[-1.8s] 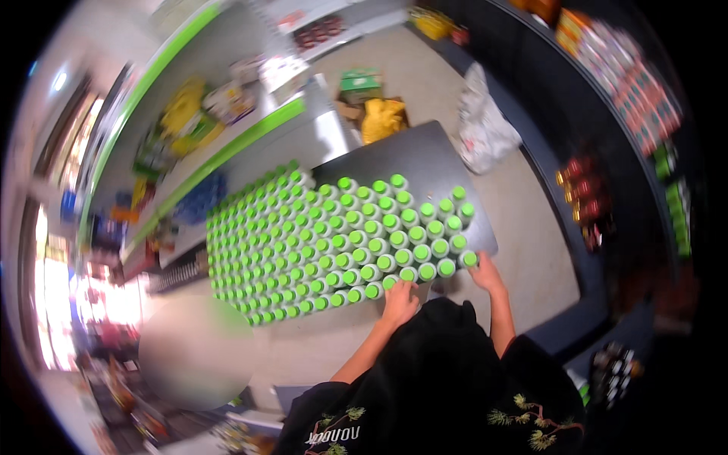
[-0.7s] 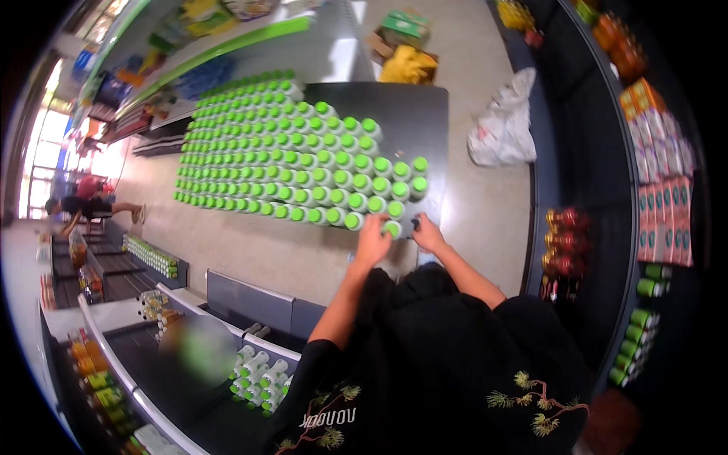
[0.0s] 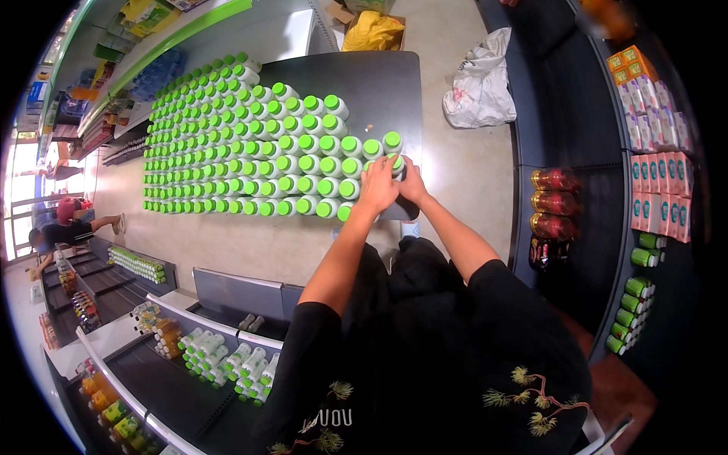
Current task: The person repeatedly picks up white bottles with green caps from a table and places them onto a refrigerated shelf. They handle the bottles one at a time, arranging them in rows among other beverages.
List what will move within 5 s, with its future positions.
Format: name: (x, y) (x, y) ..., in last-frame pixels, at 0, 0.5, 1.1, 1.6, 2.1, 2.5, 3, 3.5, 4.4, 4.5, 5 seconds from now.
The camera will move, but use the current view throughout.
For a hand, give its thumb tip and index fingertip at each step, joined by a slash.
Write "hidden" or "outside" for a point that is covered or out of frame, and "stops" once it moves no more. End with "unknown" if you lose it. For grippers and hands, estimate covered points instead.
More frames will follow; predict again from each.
white bottle with green cap: (397, 166) (403, 170) (359, 216) (239, 319) (222, 398) (210, 437) (168, 454) outside stops
left hand: (395, 182)/(394, 157) (394, 186)/(402, 162) (362, 223)/(332, 187) (269, 309)/(231, 289) (242, 382)/(218, 383) (227, 428)/(210, 442) outside (184, 448)/outside (187, 445)/(178, 447) (190, 446)/(183, 447) (189, 443)/(181, 442)
right hand: (389, 181)/(402, 154) (394, 187)/(404, 166) (370, 219)/(368, 209) (274, 287)/(274, 277) (237, 367)/(233, 359) (223, 411)/(215, 411) (180, 453)/(162, 448) outside/(177, 454) (180, 444)/(174, 451) (184, 441)/(178, 449) (248, 322)/(246, 327)

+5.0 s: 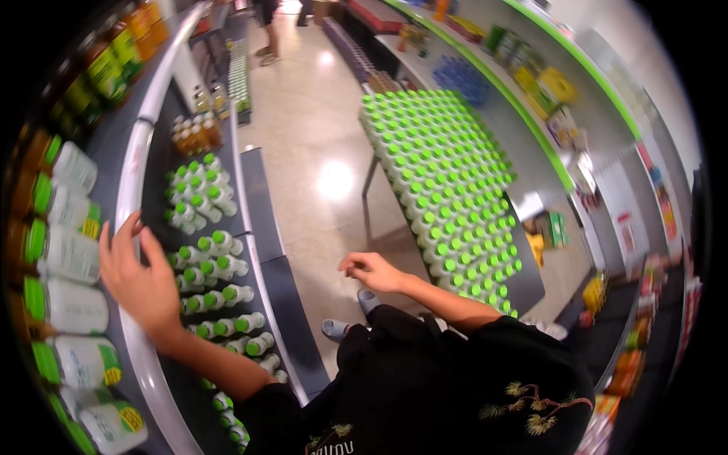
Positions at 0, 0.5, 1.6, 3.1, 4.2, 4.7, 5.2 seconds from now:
white bottle with green cap: (510, 315) (510, 315) (506, 321) (523, 314) (406, 391) (332, 436) (366, 362)
left hand: (140, 233)/(133, 214) (160, 188)/(158, 178) (489, 321)/(499, 311) (521, 317)/(517, 303) (397, 370)/(419, 339) (323, 424)/(334, 395) (355, 347)/(349, 320)
right hand: (353, 272)/(343, 270) (464, 313)/(461, 309) (469, 313)/(484, 306) (505, 321)/(507, 315) (433, 345)/(394, 360) (340, 404)/(319, 403) (360, 357)/(331, 362)

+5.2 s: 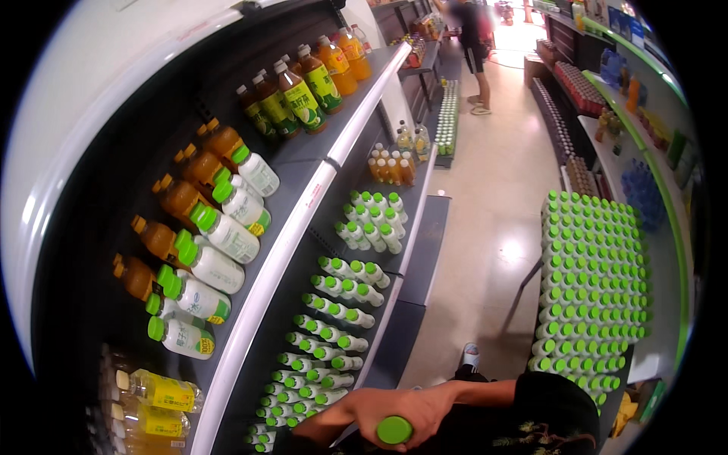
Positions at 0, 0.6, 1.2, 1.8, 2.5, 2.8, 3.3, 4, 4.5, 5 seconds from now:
white bottle with green cap: (394, 431) (449, 298) (296, 172) (257, 191) (269, 186) (271, 188) (271, 179) (271, 179) hidden hidden
left hand: (400, 416)/(417, 395) (459, 316)/(456, 284) (339, 214)/(286, 195) (303, 208)/(277, 201) (316, 215)/(300, 205) (325, 215)/(315, 202) (314, 204)/(312, 197) (308, 196)/(311, 189) unknown
right hand: (398, 425)/(378, 413) (424, 319)/(430, 294) (300, 209)/(296, 174) (281, 217)/(261, 172) (297, 219)/(271, 177) (312, 220)/(284, 177) (368, 192)/(321, 152) (479, 371)/(433, 354) (457, 412)/(452, 388) outside

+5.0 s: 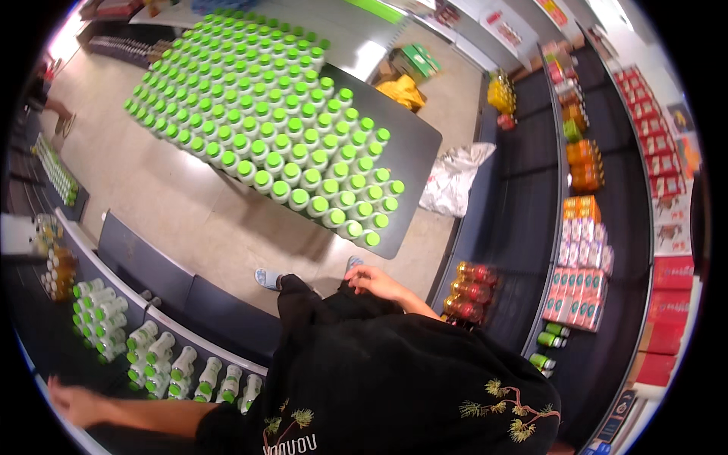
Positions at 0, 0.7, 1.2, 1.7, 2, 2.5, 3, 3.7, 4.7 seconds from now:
white bottle with green cap: (394, 189) (394, 189) (394, 189) (394, 189) (394, 189) (394, 189) (383, 189) (417, 213) (482, 237)
left hand: (54, 354)/(55, 350) (361, 252)/(356, 231) (361, 259)/(359, 244) (368, 257)/(364, 242) (353, 253)/(351, 236) (345, 254)/(346, 237) (337, 256)/(334, 231) (393, 219)/(397, 205) (455, 230)/(450, 227)
right hand: (353, 282)/(347, 279) (398, 237)/(393, 231) (365, 260)/(361, 252) (362, 261)/(361, 254) (353, 253)/(352, 250) (370, 228)/(367, 222) (361, 203)/(359, 178) (382, 224)/(388, 205) (453, 243)/(435, 256)

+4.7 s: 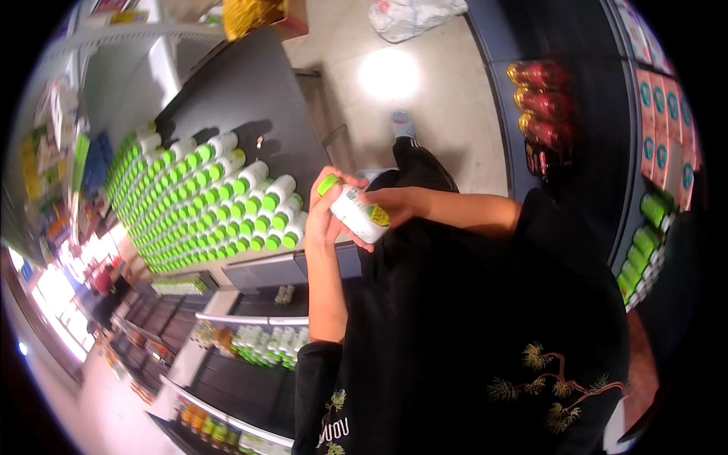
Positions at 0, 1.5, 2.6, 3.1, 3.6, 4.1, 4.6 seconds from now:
white bottle with green cap: (354, 209) (384, 418) (280, 351) (255, 401) (226, 434) (243, 441) (244, 441)
left hand: (337, 188)/(338, 177) (387, 420)/(385, 413) (276, 347)/(271, 344) (258, 394)/(256, 401) (234, 424)/(234, 436) (245, 428)/(245, 437) (247, 426)/(245, 436)
right hand: (358, 196)/(344, 232) (391, 395)/(406, 380) (295, 340)/(281, 334) (268, 390)/(253, 389) (240, 429)/(228, 432) (246, 437)/(243, 440) (248, 436)/(242, 440)

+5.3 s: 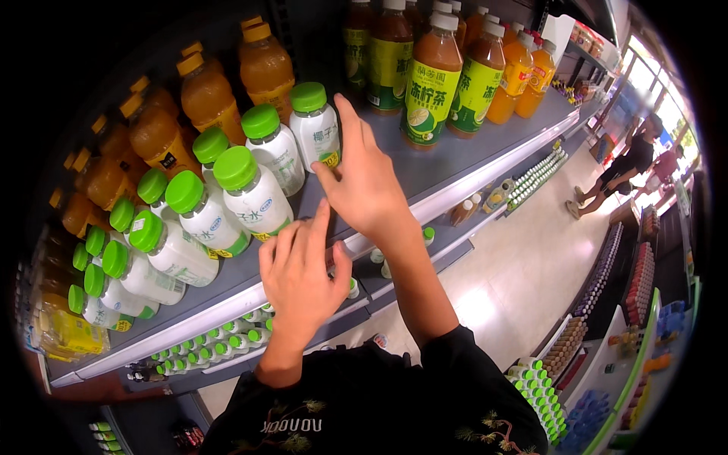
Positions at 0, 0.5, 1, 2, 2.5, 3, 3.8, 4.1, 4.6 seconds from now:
left hand: (331, 248)/(326, 209) (335, 275)/(341, 268) (322, 302)/(331, 307) outside outside outside outside outside outside
right hand: (317, 165)/(339, 101) (357, 228)/(360, 194) (310, 380)/(316, 367) outside outside outside outside outside outside

